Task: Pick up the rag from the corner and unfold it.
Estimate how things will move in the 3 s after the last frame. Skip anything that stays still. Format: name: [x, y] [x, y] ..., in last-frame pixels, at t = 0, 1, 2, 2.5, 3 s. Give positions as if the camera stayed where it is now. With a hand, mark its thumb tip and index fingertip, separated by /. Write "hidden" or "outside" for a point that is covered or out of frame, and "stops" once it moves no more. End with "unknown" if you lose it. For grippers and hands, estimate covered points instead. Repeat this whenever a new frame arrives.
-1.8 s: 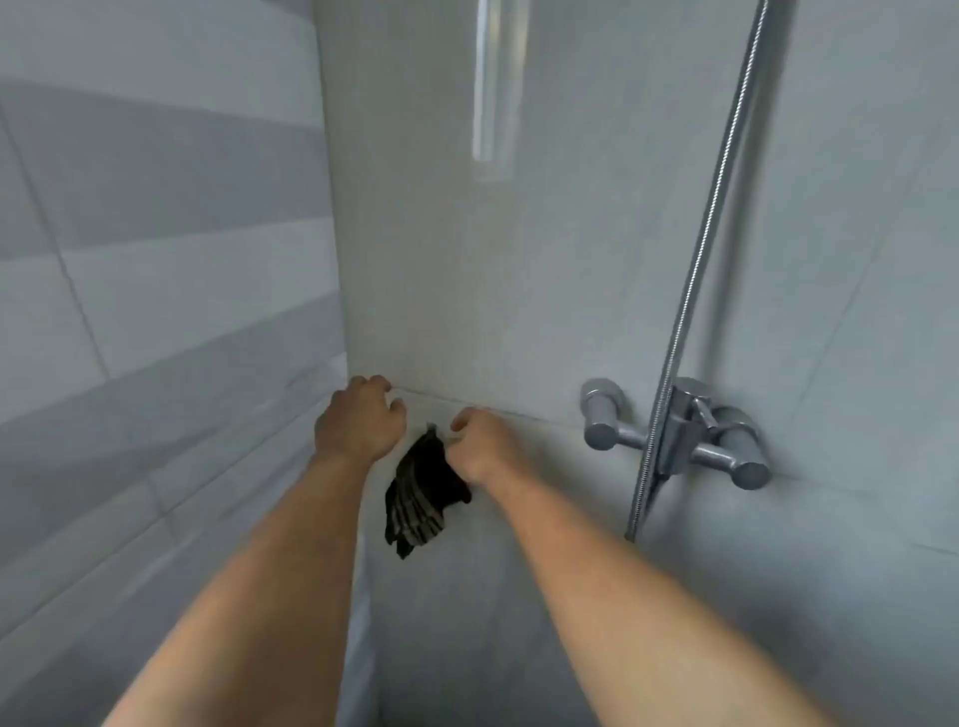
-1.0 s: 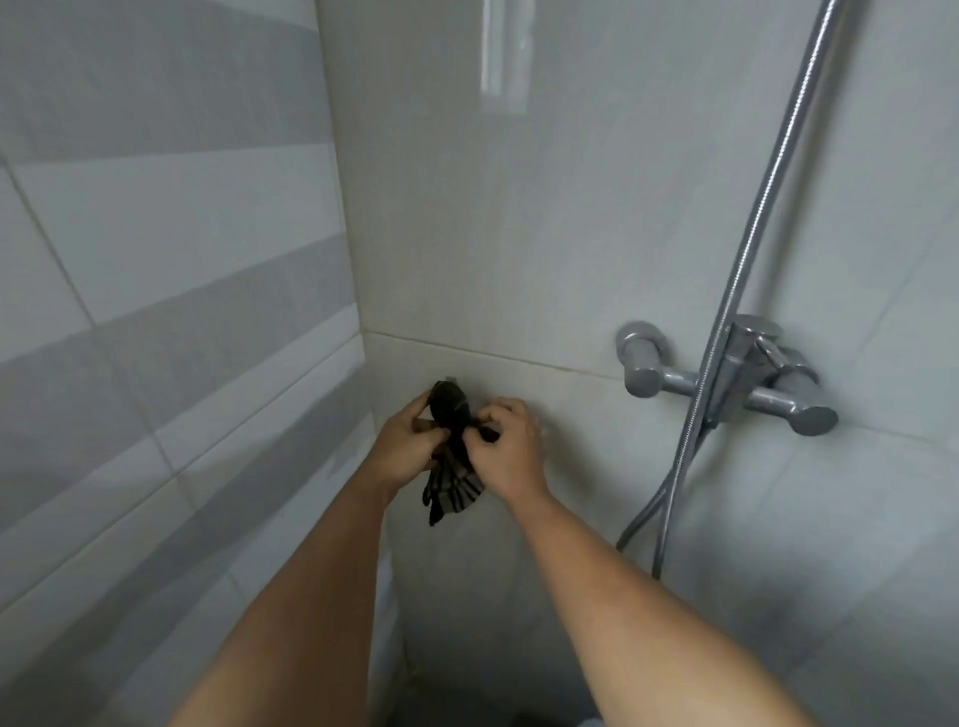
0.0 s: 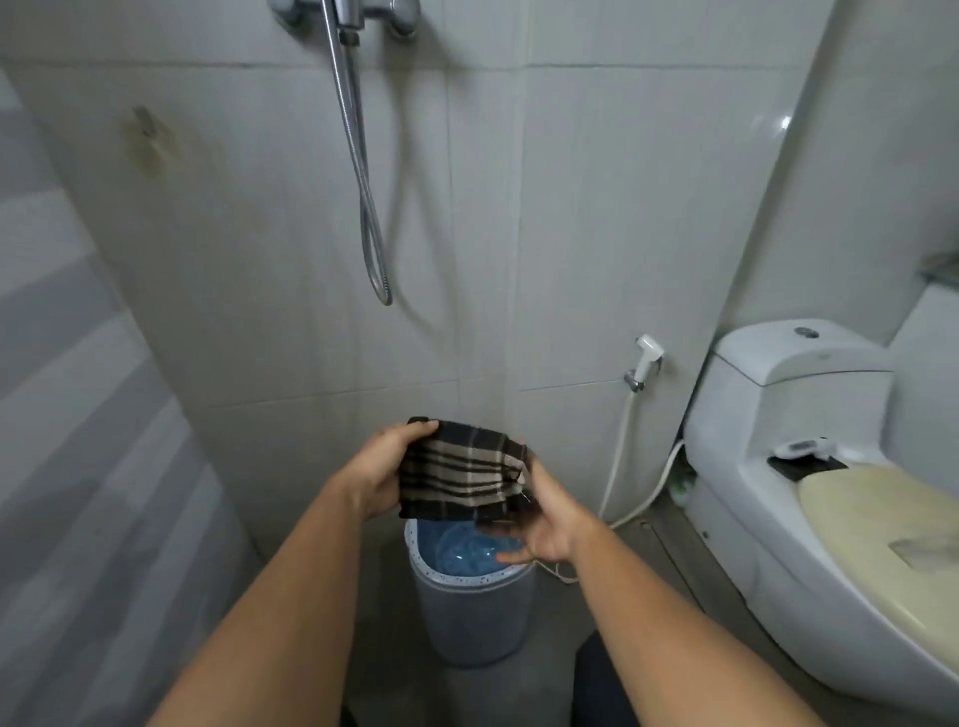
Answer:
dark plaid rag: [463, 472] [471, 494] [476, 482] [465, 482] [468, 503]
left hand: [444, 431]/[447, 437] [430, 484]/[429, 436] [460, 486]/[454, 463] [435, 442]/[433, 439] [451, 485]/[441, 449]
right hand: [515, 446]/[481, 492] [489, 490]/[491, 457] [493, 481]/[488, 457] [503, 487]/[474, 470] [467, 508]/[462, 508]

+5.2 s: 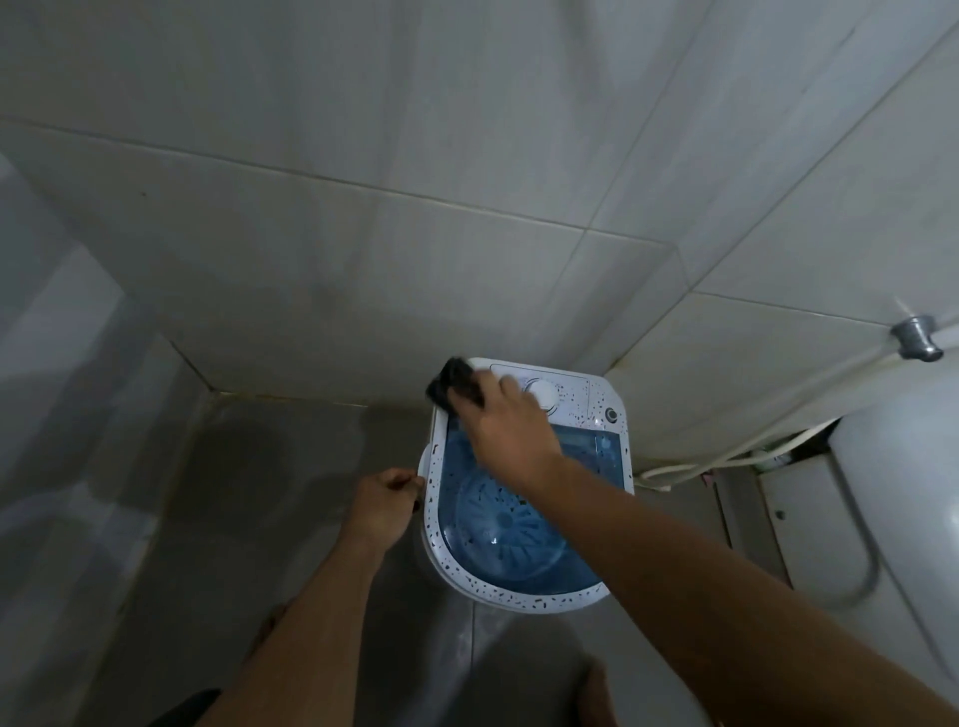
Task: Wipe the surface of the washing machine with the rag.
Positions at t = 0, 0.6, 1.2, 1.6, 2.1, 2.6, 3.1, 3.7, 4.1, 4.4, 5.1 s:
dark plaid rag: [456, 387] [467, 389] [502, 362] [506, 366] [500, 355] [504, 349] [584, 398] [584, 384] [599, 378] [572, 417] [632, 437]
right hand: [480, 429]/[460, 389] [497, 428]/[469, 389] [519, 406]/[509, 364] [524, 411]/[516, 371] [508, 406]/[506, 358] [521, 373]/[518, 345] [586, 428]/[586, 402] [596, 421]/[600, 377] [609, 410]/[617, 369] [593, 467]/[591, 410] [642, 452]/[643, 420]

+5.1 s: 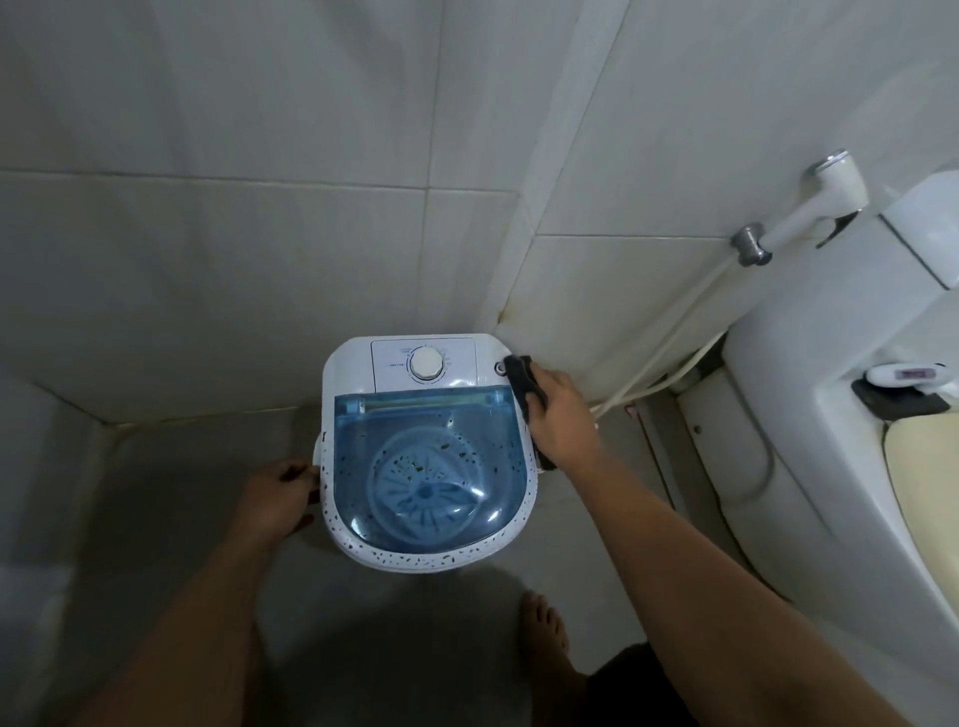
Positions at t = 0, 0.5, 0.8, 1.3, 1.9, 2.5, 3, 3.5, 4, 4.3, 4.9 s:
dark plaid rag: [523, 385] [504, 346] [523, 387] [532, 455] [536, 457] [527, 507] [483, 540] [369, 559] [398, 553] [353, 561] [325, 355]
left hand: [317, 472]/[324, 469] [321, 470]/[323, 467] [318, 472]/[322, 468] [320, 469]/[327, 470] [316, 471]/[324, 466] [316, 470]/[322, 464] [315, 470]/[319, 463] [317, 466]/[321, 465] [314, 474]/[319, 466] [318, 471]/[321, 470] [237, 421]/[318, 469]
right hand: [533, 397]/[532, 367] [518, 359]/[509, 331] [534, 399]/[532, 366] [536, 472]/[542, 435] [538, 475]/[546, 437] [530, 537]/[541, 490] [500, 581]/[489, 526] [400, 608]/[365, 555] [432, 596]/[400, 547] [398, 599]/[351, 557] [352, 371]/[323, 338]

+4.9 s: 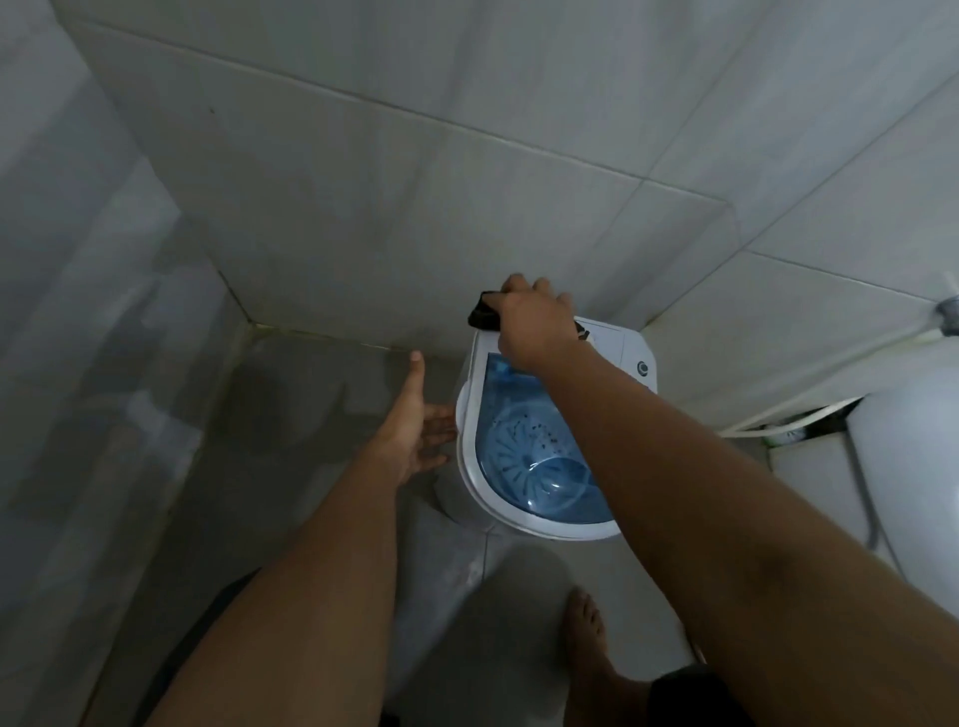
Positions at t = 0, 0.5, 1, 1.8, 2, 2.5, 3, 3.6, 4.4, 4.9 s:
dark plaid rag: [490, 313] [484, 322] [489, 323] [476, 381] [517, 306] [478, 458] [494, 461] [539, 438] [639, 425] [630, 441]
left hand: [421, 351]/[463, 415] [415, 351]/[466, 417] [419, 350]/[466, 414] [429, 352]/[475, 415] [431, 354]/[473, 416] [440, 366]/[474, 425] [458, 418]/[461, 417] stops
right hand: [512, 334]/[492, 297] [514, 332]/[481, 302] [520, 345]/[487, 307] [510, 422]/[475, 372] [545, 339]/[519, 291] [509, 483]/[473, 449] [523, 505]/[493, 453] [562, 472]/[547, 423] [651, 459]/[651, 418] [646, 478]/[645, 433]

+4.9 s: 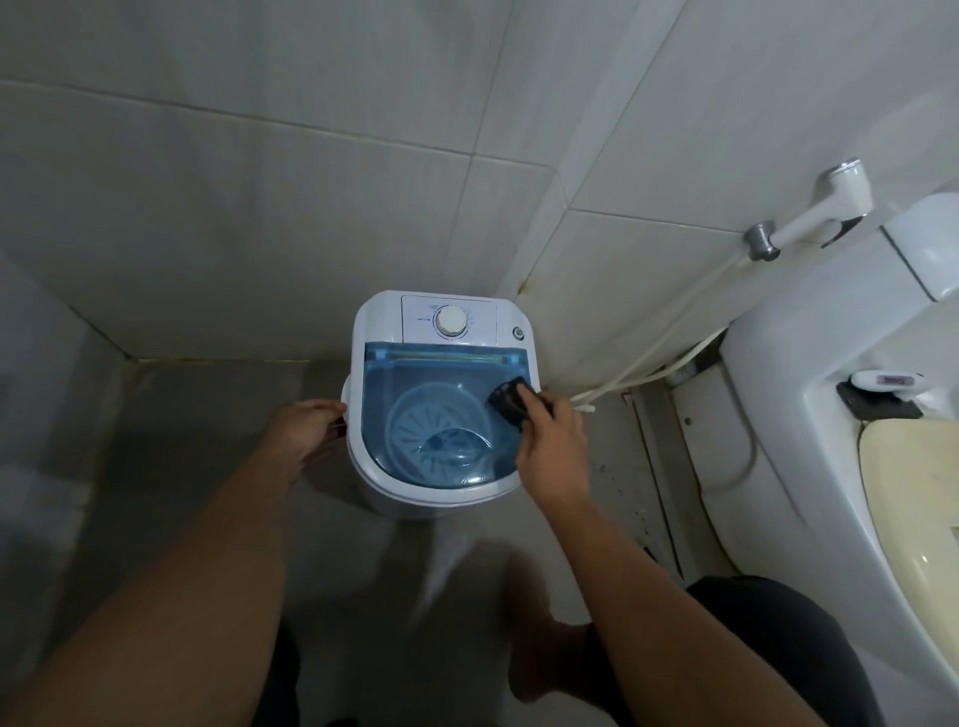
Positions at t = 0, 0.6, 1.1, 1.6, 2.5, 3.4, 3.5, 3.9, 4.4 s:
dark plaid rag: [511, 400] [526, 417] [511, 438] [525, 449] [473, 470] [348, 407] [359, 318] [358, 350] [332, 357]
left hand: [345, 410]/[350, 407] [345, 412]/[352, 408] [343, 410]/[351, 408] [342, 410]/[349, 408] [344, 413]/[350, 406] [271, 352]/[351, 412] stops
right hand: [529, 431]/[523, 391] [537, 450]/[538, 410] [513, 465]/[523, 426] [520, 484]/[528, 440] [477, 515]/[478, 461] [382, 425]/[342, 400] [392, 341]/[358, 315] [403, 393]/[354, 376] [356, 375]/[319, 361]

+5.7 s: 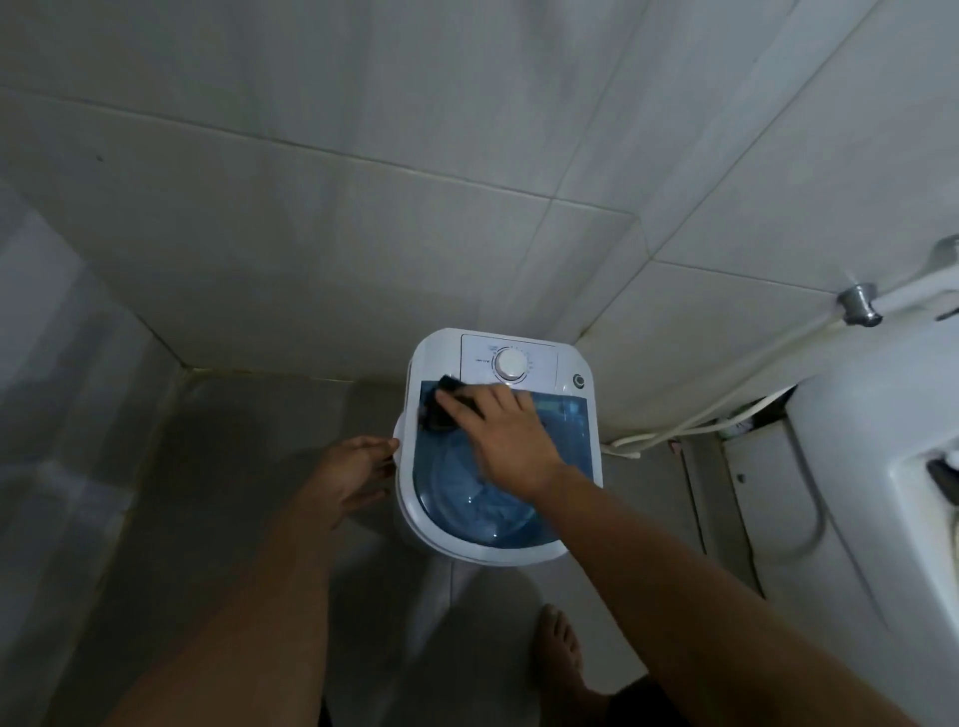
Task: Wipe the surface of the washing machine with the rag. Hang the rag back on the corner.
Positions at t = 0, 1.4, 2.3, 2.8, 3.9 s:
dark plaid rag: [447, 405] outside hidden hidden hidden
left hand: [402, 444]/[399, 450] [782, 600]/[715, 630] unknown
right hand: [477, 445]/[449, 390] [851, 684]/[865, 487] unknown

